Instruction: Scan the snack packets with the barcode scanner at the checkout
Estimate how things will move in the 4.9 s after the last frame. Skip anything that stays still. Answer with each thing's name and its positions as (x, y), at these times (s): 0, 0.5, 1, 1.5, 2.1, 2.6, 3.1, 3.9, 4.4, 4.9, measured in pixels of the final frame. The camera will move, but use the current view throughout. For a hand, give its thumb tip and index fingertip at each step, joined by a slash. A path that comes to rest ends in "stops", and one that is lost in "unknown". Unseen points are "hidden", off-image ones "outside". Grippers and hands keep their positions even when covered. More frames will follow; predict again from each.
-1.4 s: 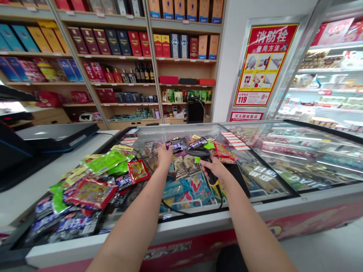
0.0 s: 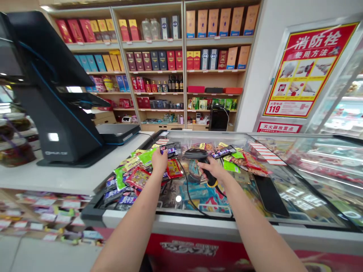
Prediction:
black and yellow barcode scanner: (202, 161) (179, 164) (207, 157) (250, 158) (253, 158) (244, 163) (241, 167) (240, 167) (239, 167) (242, 164)
black and purple snack packet: (169, 151) (156, 161) stops
black and purple snack packet: (223, 153) (223, 153) (223, 153) (226, 149) (226, 147) (213, 149) (209, 150) (210, 150) (207, 150) (214, 153)
left hand: (165, 151)/(165, 152) (152, 159)/(148, 148) (183, 152)/(182, 147) (223, 148)/(215, 148) (218, 150)/(219, 146) (205, 148)/(202, 148) (202, 150)/(200, 152) (203, 151)/(202, 152) (200, 150)/(200, 150) (211, 158)/(207, 151)
right hand: (196, 165)/(201, 165) (170, 169)/(175, 167) (201, 161)/(205, 161) (243, 156)/(245, 158) (245, 156)/(246, 158) (238, 161)/(239, 164) (233, 168)/(237, 171) (232, 168)/(237, 172) (230, 169)/(235, 172) (233, 164)/(236, 166)

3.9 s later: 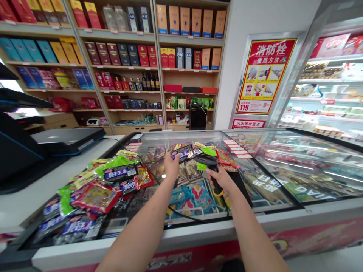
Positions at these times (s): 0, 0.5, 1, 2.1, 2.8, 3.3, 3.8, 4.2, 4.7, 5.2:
black and yellow barcode scanner: (212, 168) (210, 167) (213, 164) (204, 166) (203, 165) (166, 170) (131, 178) (164, 164) (218, 157) (224, 157)
black and purple snack packet: (182, 153) (179, 153) (186, 156) (170, 152) (172, 151) (134, 167) (112, 185) (122, 187) (134, 190) (134, 190)
left hand: (177, 154)/(175, 156) (174, 154)/(173, 154) (185, 160)/(181, 154) (172, 151)/(173, 155) (175, 149)/(174, 153) (141, 169)/(138, 172) (107, 177)/(107, 173) (129, 170)/(128, 165) (195, 151)/(192, 155) (192, 149)/(189, 150)
right hand: (204, 169)/(209, 172) (202, 171)/(208, 173) (204, 166)/(209, 166) (194, 169)/(201, 172) (194, 168)/(200, 171) (159, 180)/(166, 173) (117, 192)/(131, 181) (154, 172)/(163, 166) (210, 157)/(214, 162) (216, 155)/(219, 160)

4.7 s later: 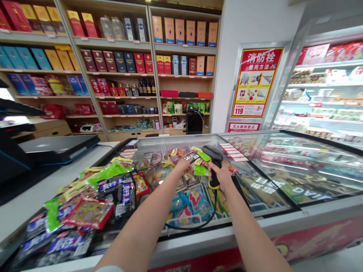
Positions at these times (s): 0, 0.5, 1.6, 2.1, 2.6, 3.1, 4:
black and yellow barcode scanner: (215, 162) (221, 161) (208, 171) (201, 173) (201, 173) (192, 171) (135, 185)
black and purple snack packet: (191, 156) (190, 155) (175, 162) (174, 161) (174, 160) (166, 161) (110, 186)
left hand: (192, 156)/(189, 160) (190, 154)/(186, 155) (172, 162)/(167, 160) (169, 163)/(167, 160) (169, 163)/(167, 160) (162, 163)/(161, 161) (107, 183)/(103, 176)
right hand: (207, 161)/(211, 166) (213, 159)/(216, 164) (199, 175)/(205, 175) (193, 179)/(199, 180) (193, 179)/(199, 181) (185, 179)/(193, 179) (122, 197)/(135, 187)

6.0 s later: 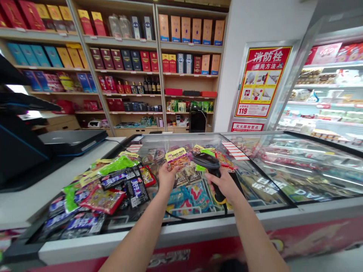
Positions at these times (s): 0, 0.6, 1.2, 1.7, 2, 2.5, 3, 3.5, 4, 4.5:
black and yellow barcode scanner: (213, 170) (212, 178) (207, 164) (208, 163) (207, 164) (204, 164) (169, 165) (174, 166) (218, 162) (228, 162)
yellow-topped peanut packet: (178, 159) (179, 157) (180, 150) (180, 150) (180, 150) (170, 150) (110, 162) (110, 168) stops
left hand: (180, 165)/(175, 161) (182, 163)/(177, 160) (183, 155)/(180, 153) (182, 155)/(178, 153) (182, 155)/(178, 153) (171, 156)/(168, 154) (110, 168)/(107, 168) (115, 169)/(110, 165) (189, 160)/(188, 155) (212, 151)/(202, 149)
right hand: (204, 174)/(208, 175) (202, 183)/(206, 184) (200, 166)/(205, 166) (201, 168)/(205, 168) (201, 168)/(205, 168) (197, 168)/(202, 170) (162, 173)/(169, 171) (167, 172)/(173, 170) (209, 163)/(215, 165) (221, 159)/(225, 164)

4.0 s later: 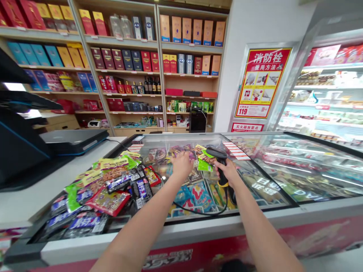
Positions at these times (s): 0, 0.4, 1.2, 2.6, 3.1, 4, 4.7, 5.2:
black and yellow barcode scanner: (220, 161) (230, 161) (227, 162) (205, 170) (205, 170) (180, 166) (213, 160) (234, 161)
bright green snack packet: (208, 154) (210, 150) (189, 150) (186, 156) (186, 156) (117, 161) (113, 163) (113, 163)
left hand: (191, 160)/(190, 155) (214, 150)/(204, 148) (189, 151)/(185, 149) (178, 156)/(177, 156) (178, 156)/(177, 157) (105, 161)/(105, 157) (173, 154)/(171, 154) (212, 160)/(201, 154)
right hand: (212, 163)/(217, 164) (223, 159)/(226, 164) (218, 161)/(221, 164) (199, 178)/(205, 178) (199, 177)/(205, 178) (172, 174)/(179, 173) (205, 162)/(210, 164) (225, 159)/(229, 164)

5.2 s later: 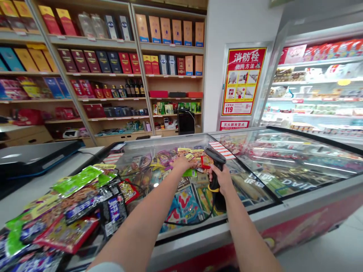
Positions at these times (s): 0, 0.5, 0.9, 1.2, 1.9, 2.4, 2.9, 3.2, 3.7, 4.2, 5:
black and yellow barcode scanner: (217, 164) (214, 165) (203, 166) (189, 173) (189, 176) (190, 175) (166, 175) (156, 176) (154, 176) (191, 166) (211, 164)
yellow-topped peanut packet: (184, 154) (185, 158) (161, 158) (161, 160) (163, 160) (165, 162) (110, 170) (76, 186) (84, 188) (72, 188) (72, 188)
bright green snack packet: (189, 172) (189, 172) (189, 172) (189, 172) (189, 172) (189, 172) (189, 172) (189, 172) (189, 172) (189, 172) (177, 169)
left hand: (197, 164)/(186, 158) (186, 160)/(183, 158) (160, 159)/(158, 157) (156, 161)/(156, 160) (157, 161)/(157, 160) (157, 162)/(158, 161) (101, 170)/(102, 170) (67, 184)/(65, 183) (69, 183)/(68, 179) (154, 165)/(149, 159) (178, 173)/(175, 166)
right hand: (208, 163)/(213, 167) (206, 164)/(211, 167) (194, 169)/(199, 173) (181, 180)/(188, 180) (182, 183)/(188, 182) (182, 183)/(189, 182) (159, 185)/(168, 183) (148, 187)/(157, 184) (144, 188)/(154, 182) (182, 171)/(190, 172) (202, 165)/(207, 169)

